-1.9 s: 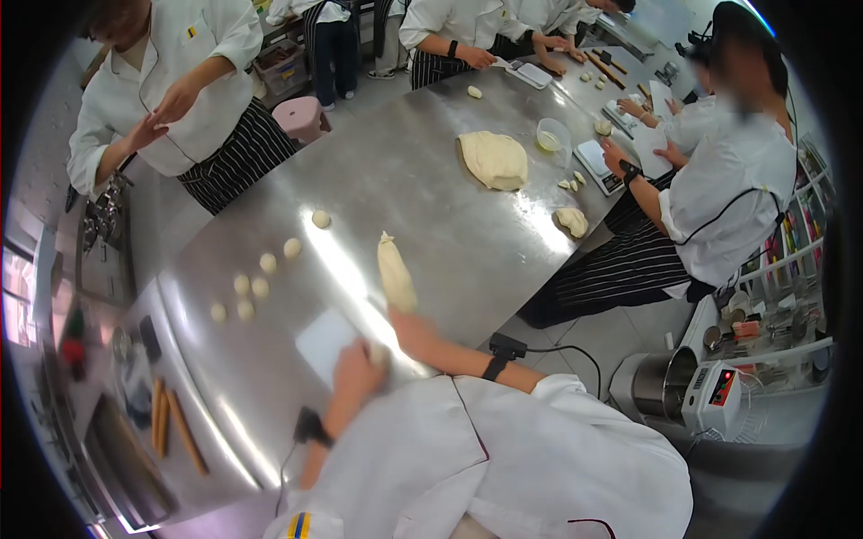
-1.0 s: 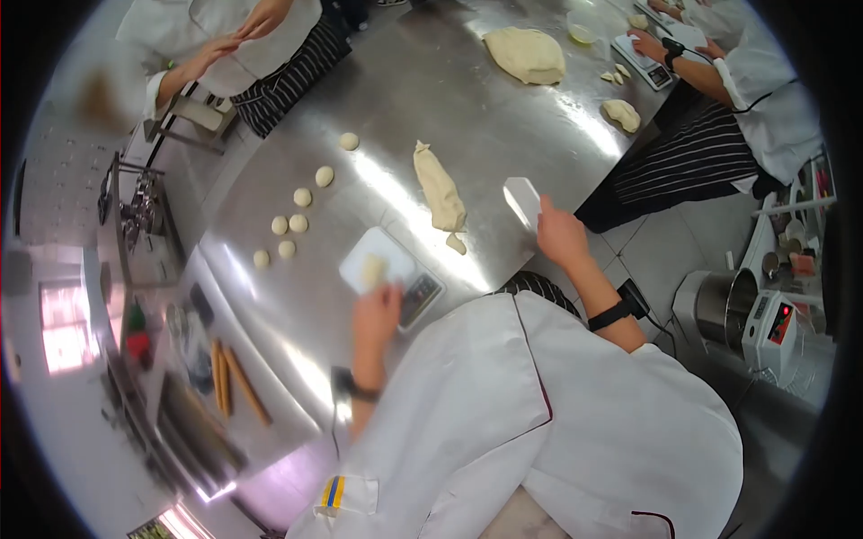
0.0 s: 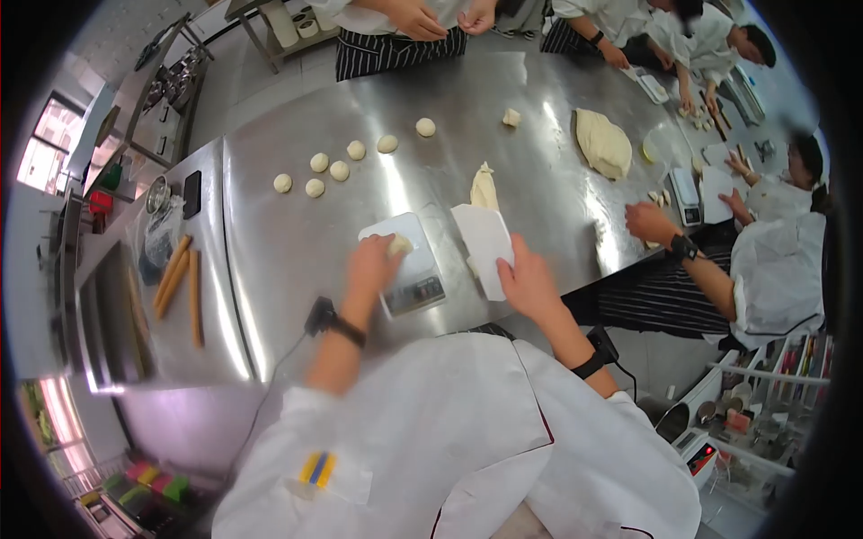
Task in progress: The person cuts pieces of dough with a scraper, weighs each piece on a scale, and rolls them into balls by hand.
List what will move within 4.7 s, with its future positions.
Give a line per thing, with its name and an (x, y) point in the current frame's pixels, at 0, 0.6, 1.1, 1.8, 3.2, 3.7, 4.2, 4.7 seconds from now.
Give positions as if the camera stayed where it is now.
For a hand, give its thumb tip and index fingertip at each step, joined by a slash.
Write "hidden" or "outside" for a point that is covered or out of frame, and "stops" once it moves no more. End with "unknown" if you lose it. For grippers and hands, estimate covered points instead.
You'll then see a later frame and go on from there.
white plastic dough scraper: (483, 245) (374, 225) (354, 218) (528, 270) (461, 273) (478, 270) (548, 264) (556, 255)
left hand: (401, 254)/(392, 238) (397, 257)/(391, 246) (392, 260)/(385, 247) (342, 271)/(345, 267) (371, 312)/(374, 305) (416, 299)/(417, 293) (447, 269)/(443, 267) (390, 244)/(385, 239)
right hand: (502, 264)/(509, 239) (399, 246)/(398, 228) (380, 246)/(371, 229) (544, 280)/(547, 271) (492, 280)/(495, 271) (497, 273)/(501, 258) (560, 280)/(566, 268) (567, 269)/(574, 261)

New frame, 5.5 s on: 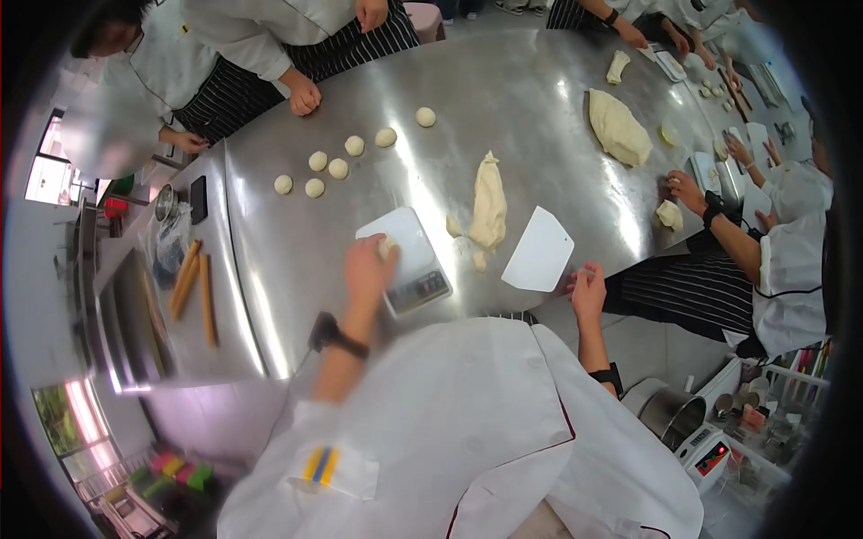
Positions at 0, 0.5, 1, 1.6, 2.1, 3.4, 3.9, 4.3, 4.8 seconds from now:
white plastic dough scraper: (538, 251) (538, 251) (538, 251) (538, 251) (538, 251) (558, 258) (557, 258) (558, 261) (495, 221)
small dough piece: (387, 247) (428, 244) (465, 260) (395, 235) (349, 218) (572, 125) hidden hidden hidden
lump of dough scraps: (479, 260) (479, 260) (479, 260) (479, 260) (479, 260) (479, 260) (468, 248) (432, 249) (392, 250)
left hand: (387, 247)/(375, 232) (429, 247)/(422, 225) (469, 278)/(462, 250) (428, 245)/(442, 244) (335, 220)/(344, 214) (469, 250)/(466, 244) (467, 256)/(467, 241) (398, 265)/(395, 230) (392, 283)/(391, 255)
right hand: (581, 270)/(584, 265) (542, 243)/(534, 238) (459, 260)/(446, 251) (433, 261)/(420, 231) (458, 268)/(463, 215) (550, 279)/(589, 265) (553, 279)/(588, 267) (563, 276)/(586, 261) (523, 245)/(516, 233)

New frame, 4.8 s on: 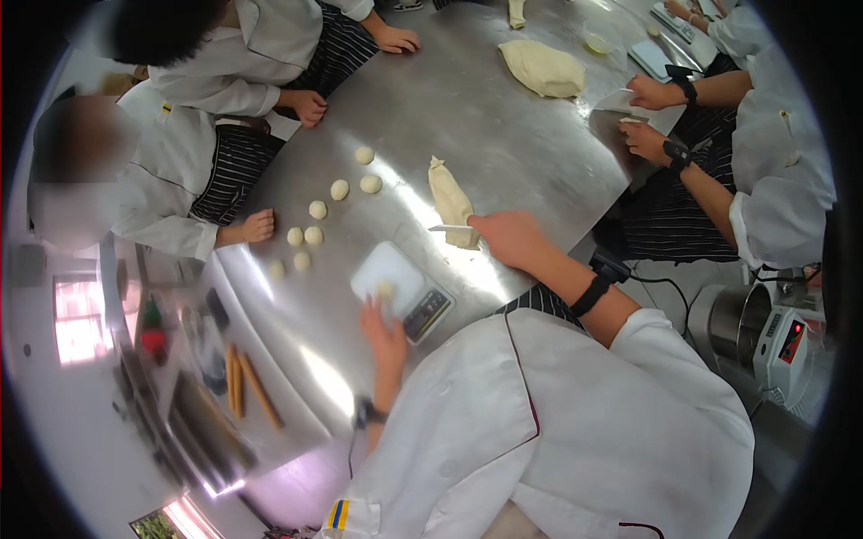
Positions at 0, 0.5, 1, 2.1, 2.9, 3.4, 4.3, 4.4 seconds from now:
white plastic dough scraper: (453, 229) (428, 231) (449, 239) (404, 226) (538, 241) (505, 252) stops
left hand: (394, 321)/(381, 298) (395, 340)/(378, 324) (412, 320)/(408, 307) (414, 317)/(416, 308) (404, 269)/(401, 263) (383, 297)/(382, 289) (377, 324)/(371, 313) (379, 320)/(371, 309)
right hand: (492, 237)/(481, 228) (456, 231)/(449, 221) (480, 243)/(476, 237) (427, 233)/(421, 216) (554, 241)/(563, 225) (445, 434)/(339, 317) unknown

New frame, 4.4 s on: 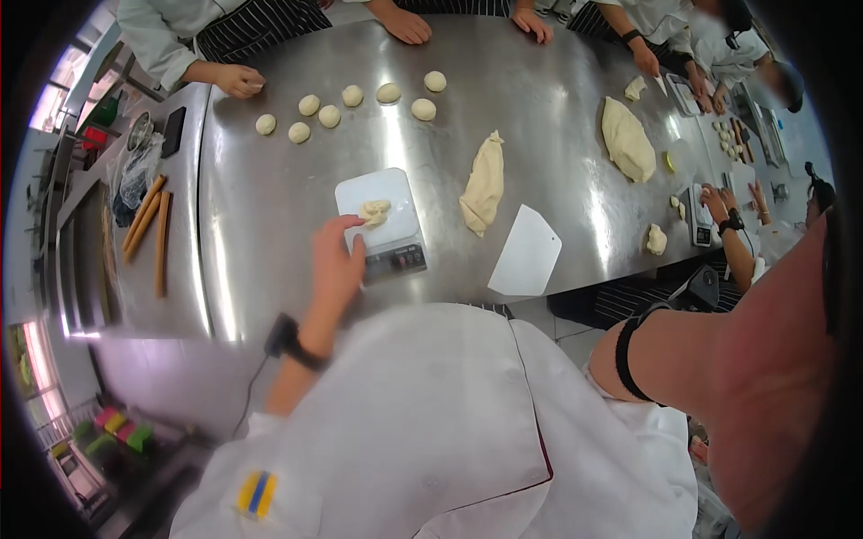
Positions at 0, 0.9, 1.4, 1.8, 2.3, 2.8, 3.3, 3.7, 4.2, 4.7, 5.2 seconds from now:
white plastic dough scraper: (525, 253) (545, 282) (480, 221) (451, 197) (471, 240) (541, 254) (546, 253) (538, 257) (525, 253) (524, 257) (548, 276)
left hand: (356, 239)/(358, 222) (355, 234)/(357, 219) (357, 242)/(359, 227) (346, 254)/(347, 241) (406, 253)/(411, 241) (447, 248)/(451, 242) (378, 228)/(380, 202) (346, 240)/(340, 214) (378, 229)/(387, 202) (383, 235)/(390, 207) (455, 254)/(475, 238)

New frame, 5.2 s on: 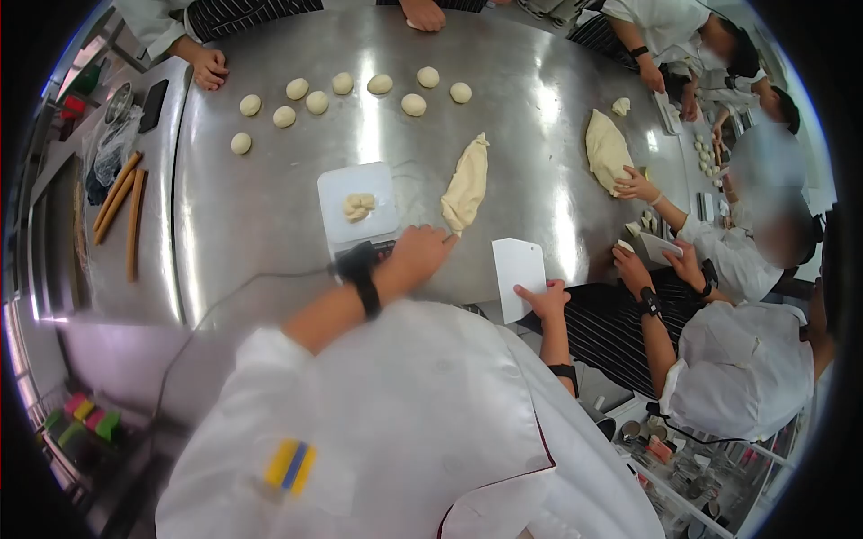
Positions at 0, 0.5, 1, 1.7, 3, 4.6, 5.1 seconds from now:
white plastic dough scraper: (519, 278) (523, 285) (521, 278) (509, 273) (509, 268) (509, 275) (469, 196)
lump of dough scraps: (359, 206) (359, 206) (359, 206) (359, 206) (359, 206) (199, 140) (230, 124)
left hand: (434, 253)/(454, 238) (455, 236)/(459, 231) (454, 178)/(450, 175) (461, 227)/(458, 224) (320, 196)/(321, 173) (193, 137)/(195, 136) (288, 217)/(280, 197)
right hand: (517, 290)/(551, 285) (525, 299)/(540, 289) (526, 293)/(540, 282) (516, 286)/(531, 275) (513, 284)/(529, 275) (520, 288)/(533, 285) (496, 225)/(497, 216)

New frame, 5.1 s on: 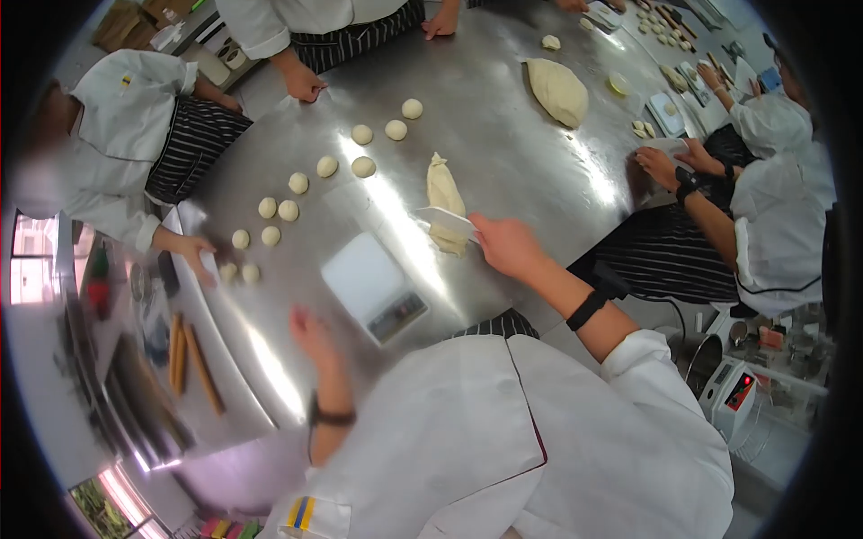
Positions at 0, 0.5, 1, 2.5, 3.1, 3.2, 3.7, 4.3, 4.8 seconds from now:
white plastic dough scraper: (446, 222) (400, 226) (483, 258) (520, 280) (512, 267) (496, 265) (434, 251) (484, 231) (539, 241)
small dough piece: hidden (431, 250) (439, 264) (361, 264) (455, 267) (461, 274) (452, 266) (365, 269) (357, 282)
left hand: (312, 317)/(298, 304) (368, 325)/(366, 313) (432, 272)/(434, 254) (370, 273)/(351, 254) (449, 267)/(441, 263) (456, 271)/(446, 268) (458, 276)/(441, 270) (372, 298)/(361, 282) (345, 307)/(336, 295)
right hand: (480, 236)/(478, 226) (427, 229)/(428, 219) (502, 260)/(505, 246) (533, 290)/(539, 278) (531, 282)/(537, 269) (519, 281)/(522, 264) (462, 285)/(460, 267) (501, 254)/(508, 237) (550, 255)/(557, 243)

